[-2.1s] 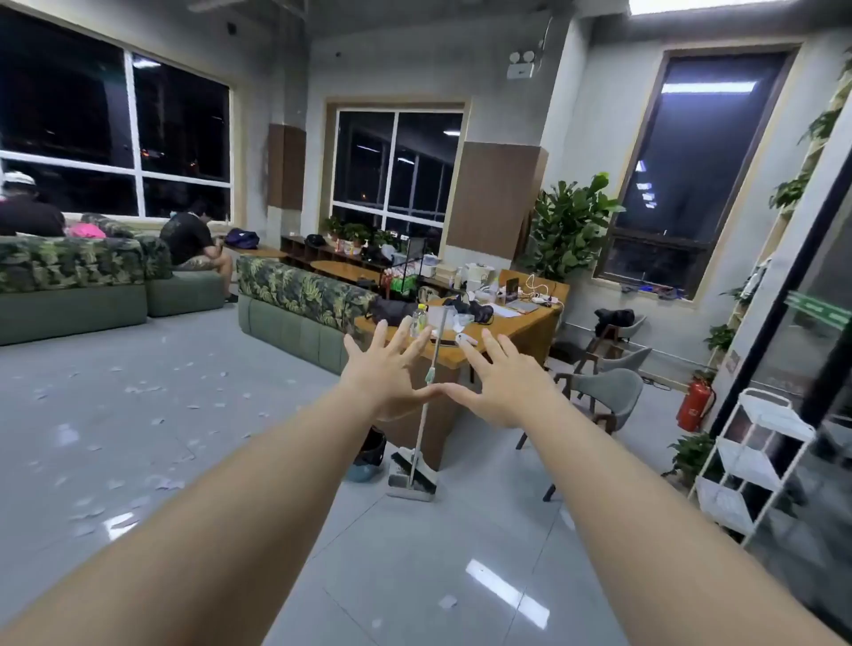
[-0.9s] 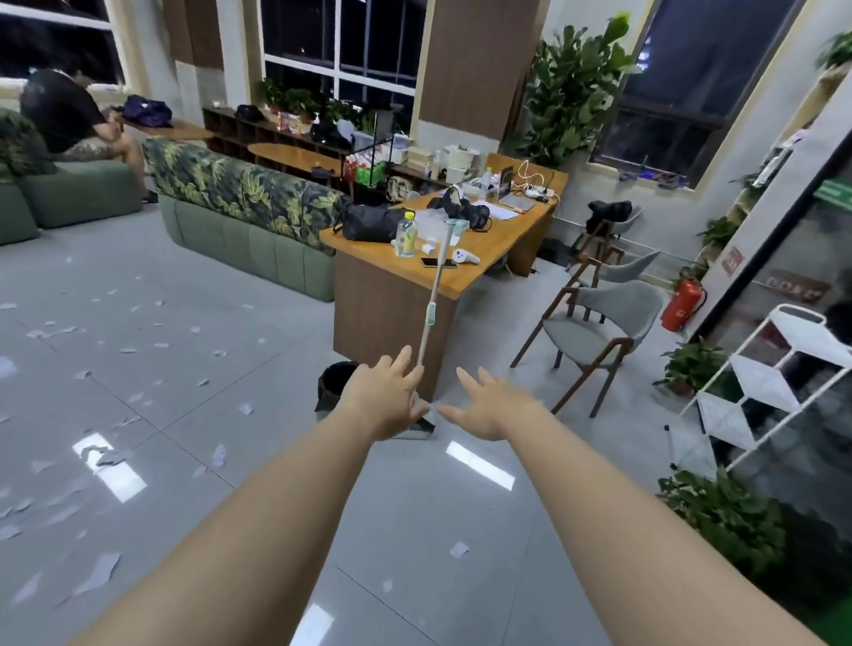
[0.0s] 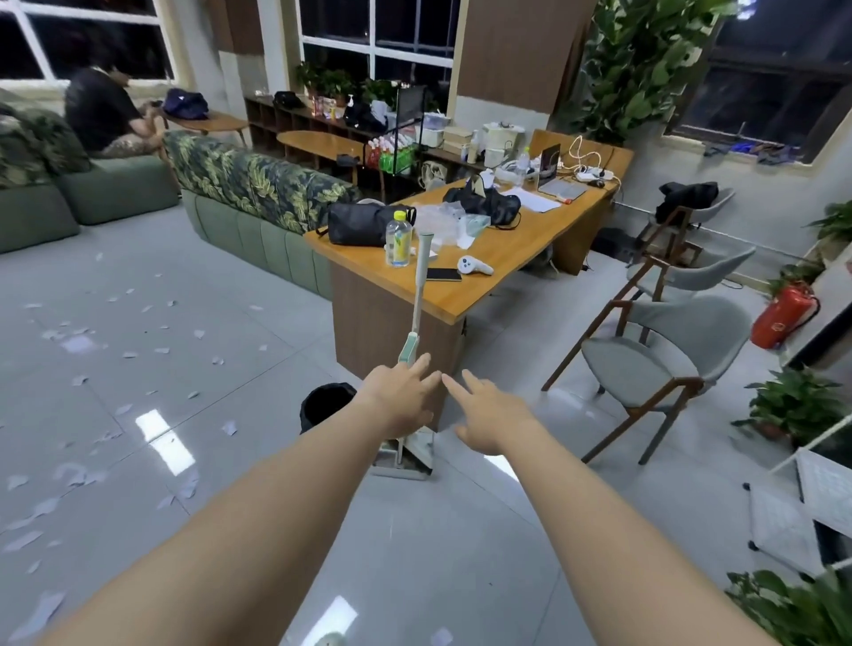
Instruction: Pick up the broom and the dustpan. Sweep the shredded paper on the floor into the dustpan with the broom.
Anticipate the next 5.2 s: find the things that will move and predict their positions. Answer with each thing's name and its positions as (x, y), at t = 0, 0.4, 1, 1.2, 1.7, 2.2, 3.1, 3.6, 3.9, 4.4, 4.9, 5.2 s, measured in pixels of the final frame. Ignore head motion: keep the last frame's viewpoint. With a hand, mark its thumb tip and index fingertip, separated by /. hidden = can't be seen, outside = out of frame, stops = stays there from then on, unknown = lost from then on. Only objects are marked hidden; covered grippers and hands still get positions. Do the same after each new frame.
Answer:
long-handled broom with green-capped white grip: (414, 333) (414, 333) (414, 333) (414, 333) (402, 342) (384, 373) (362, 413) (355, 411) (386, 408) (416, 399) (392, 458) (350, 478)
white long-handled dustpan: (402, 459) (402, 459) (414, 361) (419, 360) (437, 344) (423, 372) (388, 439) (387, 428) (400, 438) (420, 450) (429, 500) (456, 546)
left hand: (433, 408)/(440, 364) (416, 338)/(431, 306) (408, 332)/(401, 332) (409, 339)/(394, 340) (430, 334)/(429, 346) (430, 351)/(434, 355) (405, 460)/(414, 474) (404, 458)/(434, 462) (444, 455)/(463, 453) (470, 466)/(486, 466) (507, 512)/(527, 506) (521, 550)/(542, 535)
right hand: (457, 419)/(446, 370) (456, 349)/(448, 318) (435, 287)/(438, 314) (433, 275)/(421, 308) (414, 277)/(413, 274) (409, 313)/(416, 299) (376, 317)/(377, 325) (386, 329)/(382, 332) (401, 330)/(403, 348) (432, 363)/(428, 354) (409, 408)/(422, 397) (406, 406)/(426, 402)

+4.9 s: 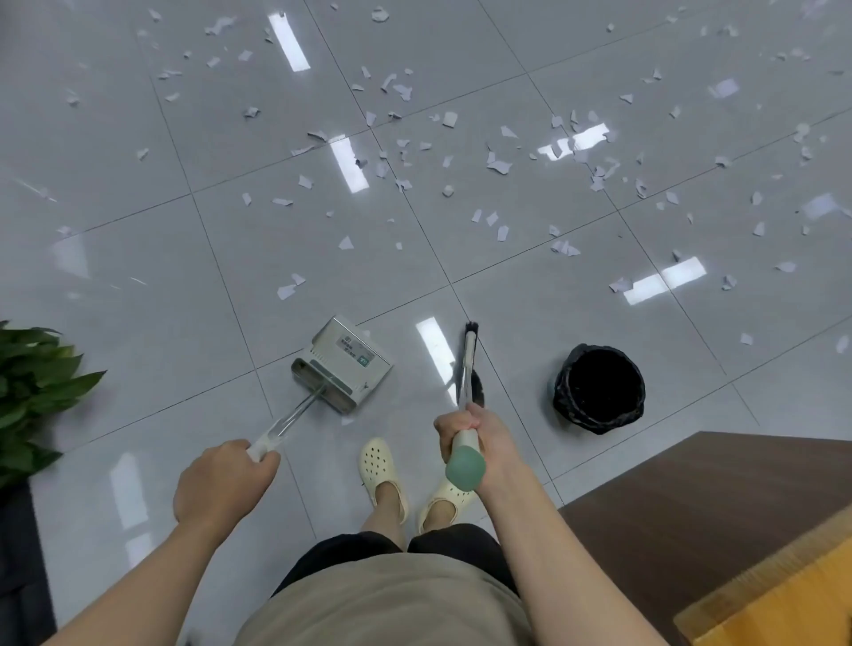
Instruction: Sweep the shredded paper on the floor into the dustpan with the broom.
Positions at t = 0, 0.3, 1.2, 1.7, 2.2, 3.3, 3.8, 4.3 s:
long-handled broom with green-capped white grip: (467, 397) (451, 338) (368, 404) (459, 275) (401, 294) (270, 427) (289, 319) (307, 219)
white long-handled dustpan: (339, 369) (272, 368) (248, 492) (305, 499) (315, 464) (172, 566) (170, 526) (196, 374)
left hand: (264, 452)/(248, 481) (216, 436)/(210, 475) (188, 579)/(209, 624) (297, 612)/(321, 632) (315, 586)/(338, 597) (130, 601)/(179, 613) (193, 487)/(238, 499) (179, 389)/(222, 403)
right hand: (467, 399)/(466, 418) (469, 392)/(463, 428) (437, 388)/(453, 389) (532, 260)/(537, 262) (460, 285)/(484, 290) (315, 386)/(321, 380) unknown

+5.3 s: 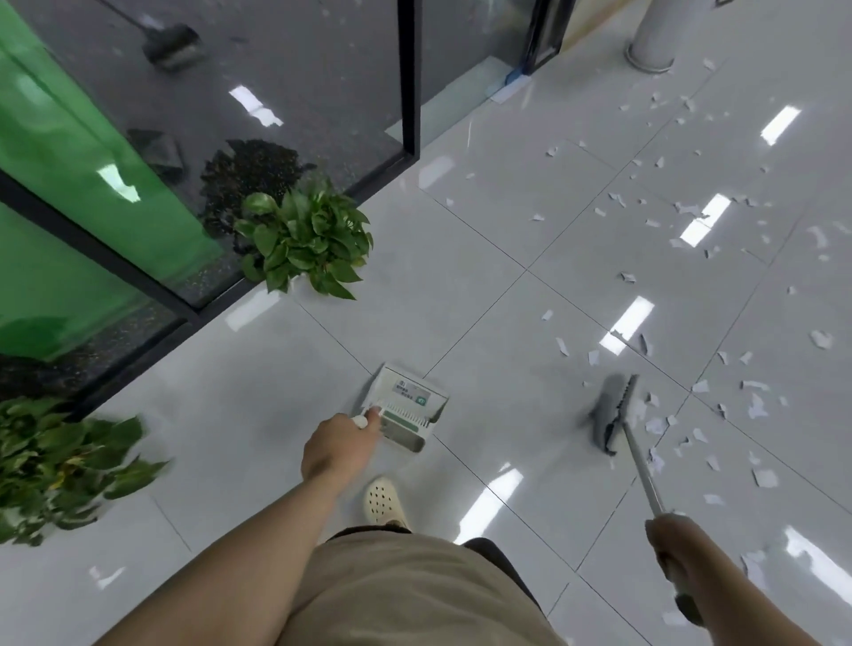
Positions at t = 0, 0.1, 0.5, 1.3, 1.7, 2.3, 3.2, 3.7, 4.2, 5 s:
long-handled broom with green-capped white grip: (615, 464) (618, 460) (500, 377) (798, 504) outside (715, 555) outside outside outside outside
white long-handled dustpan: (402, 409) (396, 389) (428, 357) (640, 395) (743, 411) (758, 421) (782, 365) (842, 593) (835, 590) outside
left hand: (372, 404)/(361, 440) (373, 392)/(361, 427) (400, 360)/(385, 394) (614, 364)/(582, 386) (728, 396)/(688, 398) (767, 386)/(714, 373) (778, 337)/(731, 335) (843, 527)/(781, 507) (835, 540)/(764, 524) outside/(847, 609)

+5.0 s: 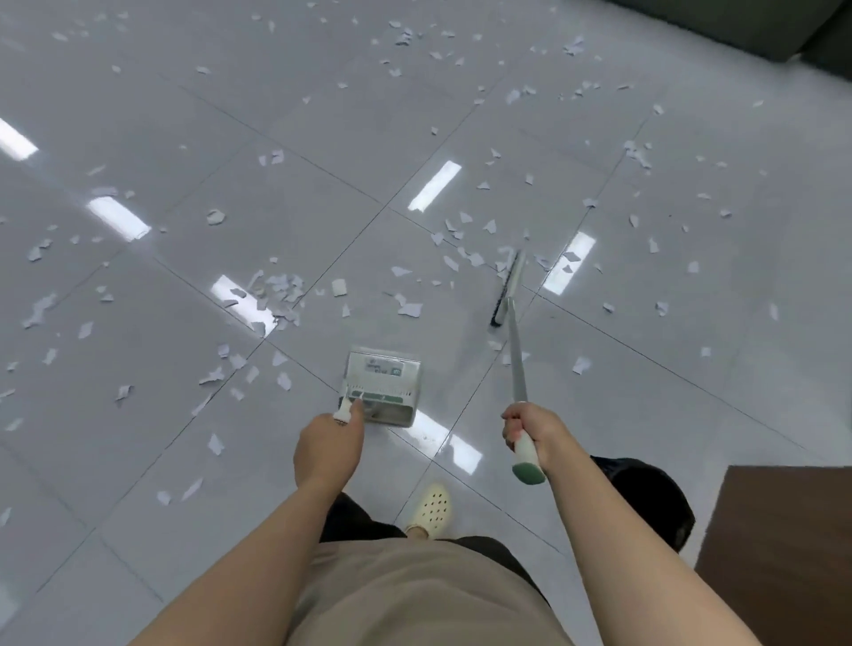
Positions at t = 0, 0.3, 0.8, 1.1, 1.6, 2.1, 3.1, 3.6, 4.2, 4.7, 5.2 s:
long-handled broom with green-capped white grip: (516, 357) (611, 393) (556, 363) (456, 317) (521, 278) (758, 327) (658, 254) (640, 200) outside outside (748, 201)
white long-handled dustpan: (379, 389) (440, 375) (436, 323) (407, 298) (422, 287) (605, 285) (621, 235) (589, 216) (714, 209) (752, 221) (705, 203)
left hand: (355, 399)/(348, 443) (403, 384)/(383, 421) (419, 334)/(390, 360) (410, 307)/(398, 338) (422, 301)/(415, 336) (579, 272)/(566, 305) (588, 228)/(575, 239) (578, 215)/(565, 236) (710, 220)/(677, 237) (756, 222)/(714, 234) (701, 207)/(676, 230)
right hand: (505, 424)/(515, 416) (576, 433)/(581, 428) (538, 397)/(537, 396) (450, 364)/(451, 356) (540, 329)/(546, 322) (735, 378)/(760, 379) (654, 297)/(654, 293) (671, 237)/(674, 233) outside/(848, 294) outside (747, 241)/(746, 236)

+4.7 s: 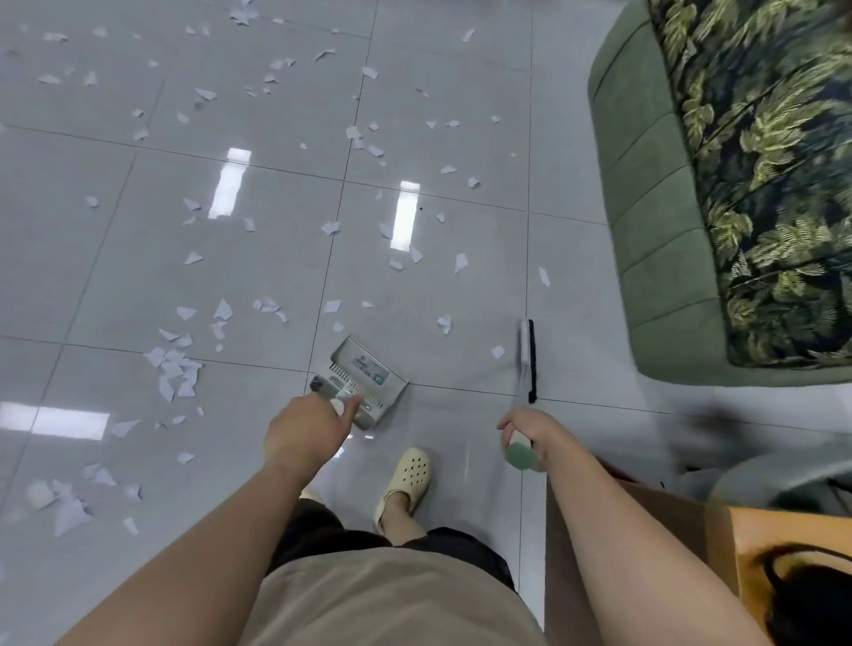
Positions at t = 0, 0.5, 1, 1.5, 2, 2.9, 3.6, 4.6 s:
long-handled broom with green-capped white grip: (524, 392) (354, 346) (136, 369) (314, 262) (564, 234) (473, 213) (436, 150) (509, 76)
white long-handled dustpan: (361, 384) (290, 392) (190, 402) (228, 374) (390, 260) (421, 241) (361, 203) (418, 128)
left hand: (359, 393)/(323, 424) (280, 412)/(258, 465) (216, 404)/(214, 445) (253, 368)/(266, 413) (416, 282)/(400, 324) (432, 256)/(422, 302) (381, 191)/(382, 227) (391, 129)/(388, 166)
right hand: (505, 432)/(503, 432) (366, 412)/(361, 409) (216, 404)/(212, 394) (349, 310)/(349, 302) (560, 284)/(559, 275) (493, 254)/(496, 241) (474, 184)/(481, 171) (522, 112)/(517, 105)

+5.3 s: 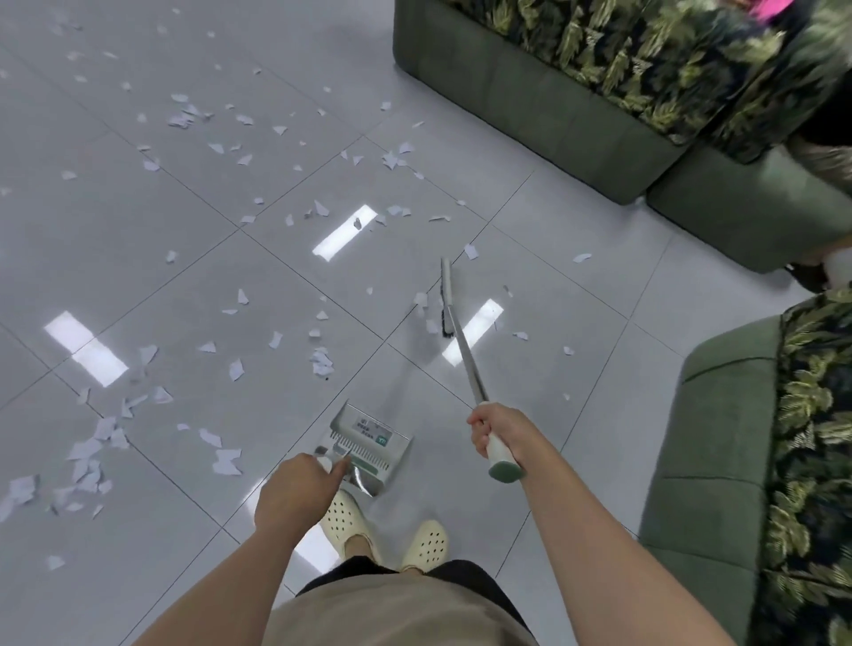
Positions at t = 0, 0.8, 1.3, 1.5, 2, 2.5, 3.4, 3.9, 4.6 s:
long-handled broom with green-capped white grip: (470, 366) (630, 394) (596, 338) (558, 307) (550, 266) (619, 252) (524, 200) (575, 150) (682, 173)
white long-handled dustpan: (363, 449) (455, 363) (510, 353) (512, 344) (497, 305) (490, 256) (515, 230) (534, 206) (558, 151)
left hand: (349, 452)/(313, 487) (439, 371)/(413, 404) (483, 360)/(462, 394) (490, 353)/(470, 387) (484, 321)/(466, 356) (474, 257)/(461, 282) (513, 245)/(501, 265) (523, 214)/(523, 239) (542, 149)/(546, 169)
right hand: (472, 429)/(479, 420) (612, 425)/(616, 419) (599, 384)/(597, 380) (576, 349)/(582, 337) (585, 308)/(588, 300) (618, 279)/(628, 273) (541, 236)/(540, 234) (595, 187)/(597, 179) (672, 200)/(670, 198)

